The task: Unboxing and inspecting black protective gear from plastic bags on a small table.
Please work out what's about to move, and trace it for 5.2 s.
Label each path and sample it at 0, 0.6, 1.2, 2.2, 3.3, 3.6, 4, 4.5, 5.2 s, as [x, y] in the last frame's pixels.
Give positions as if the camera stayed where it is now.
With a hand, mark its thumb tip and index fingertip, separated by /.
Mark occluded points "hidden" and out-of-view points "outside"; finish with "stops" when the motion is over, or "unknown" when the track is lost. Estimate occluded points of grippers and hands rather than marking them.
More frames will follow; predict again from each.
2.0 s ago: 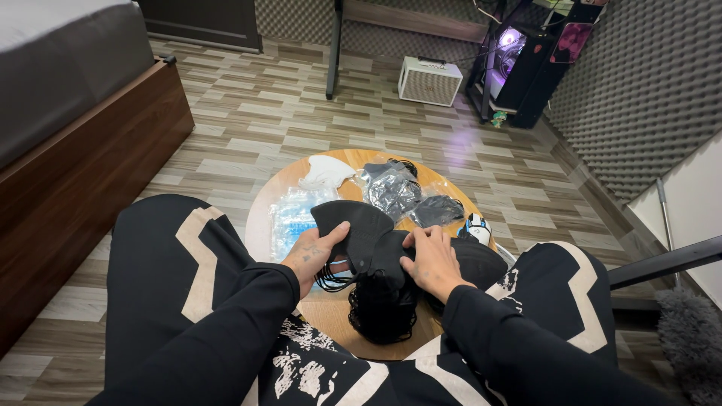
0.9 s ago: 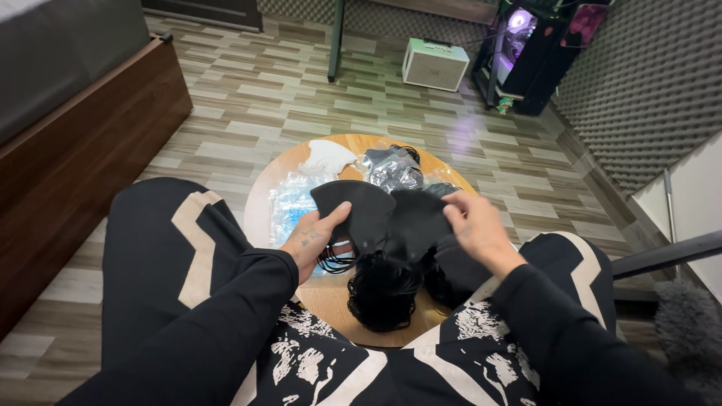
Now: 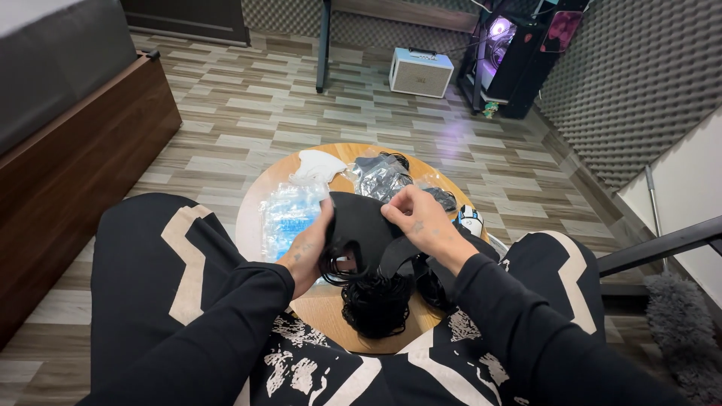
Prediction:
stack of black face masks: [359, 235] [367, 237] [367, 237] [350, 229] [346, 224] [348, 210] [354, 231] [363, 236] [368, 238]
black face mask: hidden hidden hidden [395, 246] [434, 224] [377, 257] [367, 234] [367, 231] hidden
left hand: [331, 195]/[355, 221] [341, 197]/[343, 201] [338, 194]/[348, 195] [346, 218]/[340, 230] [341, 211]/[336, 224] [350, 218]/[347, 232] [354, 227]/[358, 239] [336, 191]/[361, 219] [335, 199]/[343, 200]
right hand: [384, 212]/[391, 211] [383, 211]/[374, 215] [383, 213]/[370, 217] [399, 253]/[412, 229] [457, 208]/[451, 204] [397, 223]/[389, 223] [379, 212]/[387, 210] [389, 210]/[395, 212] [389, 210]/[380, 213]

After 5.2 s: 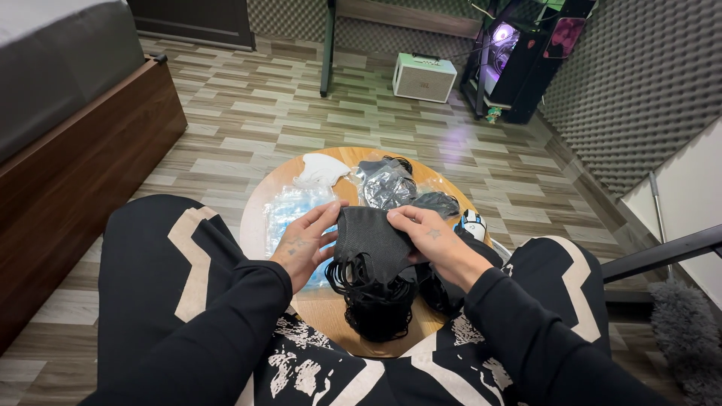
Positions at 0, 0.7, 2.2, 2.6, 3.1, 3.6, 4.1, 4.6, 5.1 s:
stack of black face masks: [370, 242] [367, 243] [350, 240] [349, 241] [347, 240] [345, 238] [356, 241] [363, 244] [366, 243]
black face mask: hidden hidden [393, 253] [395, 251] [401, 240] [424, 231] [373, 247] [369, 239] hidden
left hand: [338, 204]/[346, 204] [337, 202]/[349, 205] [348, 222]/[341, 238] [345, 223]/[336, 236] [344, 224]/[334, 237] [342, 221]/[333, 234] [356, 228]/[356, 246] [335, 198]/[360, 229] [360, 210]/[357, 227]
right hand: [391, 215]/[381, 218] [381, 217]/[376, 230] [392, 257]/[400, 241] [394, 261]/[409, 231] [409, 247]/[420, 227] [445, 214]/[438, 213] [377, 231]/[382, 225] [373, 217]/[380, 214] [375, 214]/[374, 215]

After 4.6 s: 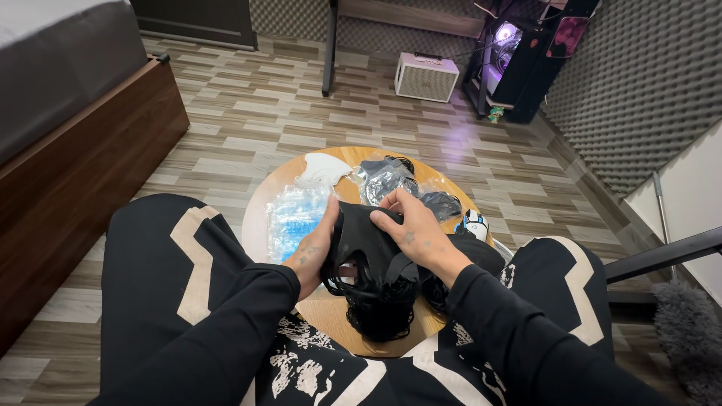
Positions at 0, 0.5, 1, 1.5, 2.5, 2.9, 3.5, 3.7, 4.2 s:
stack of black face masks: [364, 241] [367, 241] [368, 239] [369, 236] [351, 228] [352, 228] [345, 221] [354, 221] [363, 236]
black face mask: hidden hidden hidden hidden [394, 241] [402, 239] [437, 261] [393, 276] [377, 239]
left hand: [337, 196]/[361, 227] [362, 207]/[359, 225] [338, 198]/[346, 198] [352, 200]/[360, 216] [346, 217]/[342, 228] [347, 219]/[343, 229] [342, 212]/[338, 224] [350, 218]/[346, 230] [363, 225]/[361, 244]
right hand: [374, 214]/[381, 211] [377, 211]/[375, 212] [383, 208]/[373, 212] [378, 204]/[373, 206] [395, 245]/[406, 227] [411, 231]/[413, 222] [442, 230]/[431, 233] [405, 245]/[394, 251] [385, 222]/[392, 222]

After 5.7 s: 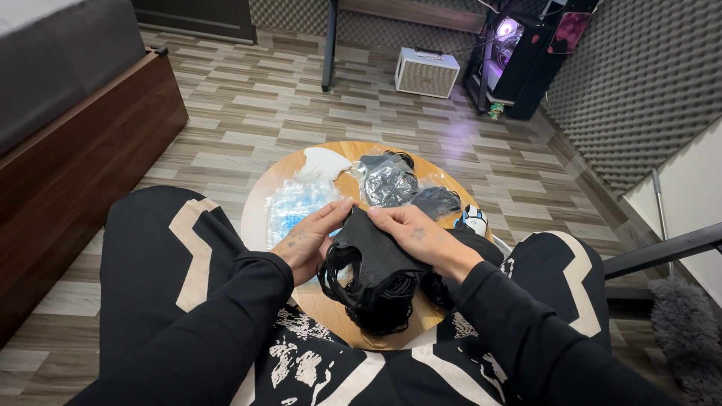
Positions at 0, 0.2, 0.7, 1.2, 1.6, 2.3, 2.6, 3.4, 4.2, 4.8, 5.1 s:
stack of black face masks: [369, 248] [370, 247] [366, 233] [354, 226] [356, 225] [355, 220] [359, 223] [371, 242] [367, 242] [372, 243] [367, 239]
black face mask: hidden hidden hidden [401, 243] [404, 228] [408, 267] [373, 241] [375, 238] hidden hidden hidden
left hand: [346, 202]/[358, 206] [343, 192]/[359, 204] [353, 226]/[350, 235] [346, 218]/[339, 224] [346, 218]/[338, 225] [347, 214]/[343, 222] [359, 224]/[357, 229] [362, 219]/[364, 231] [339, 195]/[350, 202] [365, 225]/[368, 242] [360, 228]/[358, 240]
right hand: [371, 208]/[371, 234] [374, 207]/[375, 227] [401, 201]/[394, 219] [400, 254]/[415, 226] [415, 230]/[423, 221] [425, 238]/[409, 241] [387, 220]/[389, 214] [382, 207]/[378, 210] [381, 211]/[369, 220] [378, 209]/[369, 217] [396, 197]/[382, 213]

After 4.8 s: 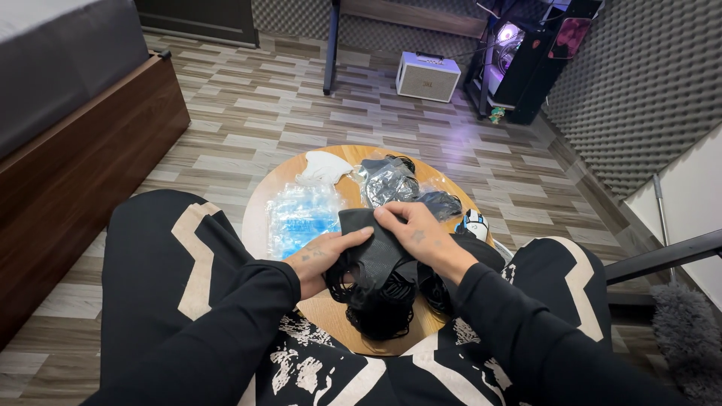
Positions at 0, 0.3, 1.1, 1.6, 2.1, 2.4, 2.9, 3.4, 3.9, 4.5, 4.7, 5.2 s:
stack of black face masks: [373, 247] [368, 243] [360, 239] [361, 237] [353, 226] [357, 238] [367, 242] [370, 241] [370, 245] [370, 239] [371, 241] [355, 232]
black face mask: hidden hidden [406, 247] [411, 245] [436, 272] [372, 238] [372, 235] hidden hidden hidden hidden hidden
left hand: [366, 230]/[369, 246] [362, 232]/[358, 244] [357, 230]/[348, 235] [357, 228]/[349, 235] [349, 218]/[343, 227] [355, 227]/[352, 232] [343, 184]/[354, 217] [358, 205]/[359, 222] [339, 202]/[351, 208] [330, 191]/[347, 200] [360, 218]/[364, 229] [346, 218]/[341, 228]
right hand: [379, 213]/[371, 221] [397, 201]/[383, 217] [404, 255]/[417, 233] [420, 239]/[424, 228] [446, 235]/[434, 243] [391, 218]/[392, 216] [385, 219]/[394, 213] [384, 209]/[381, 207] [386, 213]/[374, 212] [381, 208]/[371, 206] [375, 206]/[368, 202] [401, 248]/[410, 235]

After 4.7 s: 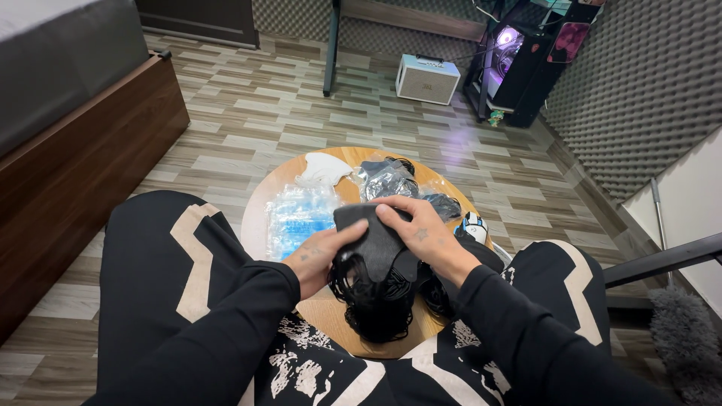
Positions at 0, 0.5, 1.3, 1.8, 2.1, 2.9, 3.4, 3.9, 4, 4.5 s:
stack of black face masks: [371, 242] [355, 234] [359, 236] [360, 236] [356, 233] [361, 241] [367, 243] stops
black face mask: hidden [403, 249] [411, 243] [417, 242] [416, 232] [371, 237] [373, 236] hidden hidden hidden
left hand: [361, 220]/[364, 231] [346, 220]/[341, 229] [353, 225]/[347, 233] [353, 223]/[347, 232] [348, 221]/[343, 229] [356, 227]/[353, 235] [342, 193]/[350, 219] [347, 201]/[348, 205] [341, 204]/[346, 202] [339, 204]/[349, 206]
right hand: [375, 208]/[368, 203] [401, 250]/[410, 238] [416, 239]/[425, 234] [431, 230]/[426, 226] [443, 219]/[436, 207] [392, 217]/[392, 213] [392, 223]/[398, 218] [395, 215]/[384, 217] [396, 216]/[382, 221] [392, 217]/[378, 224]

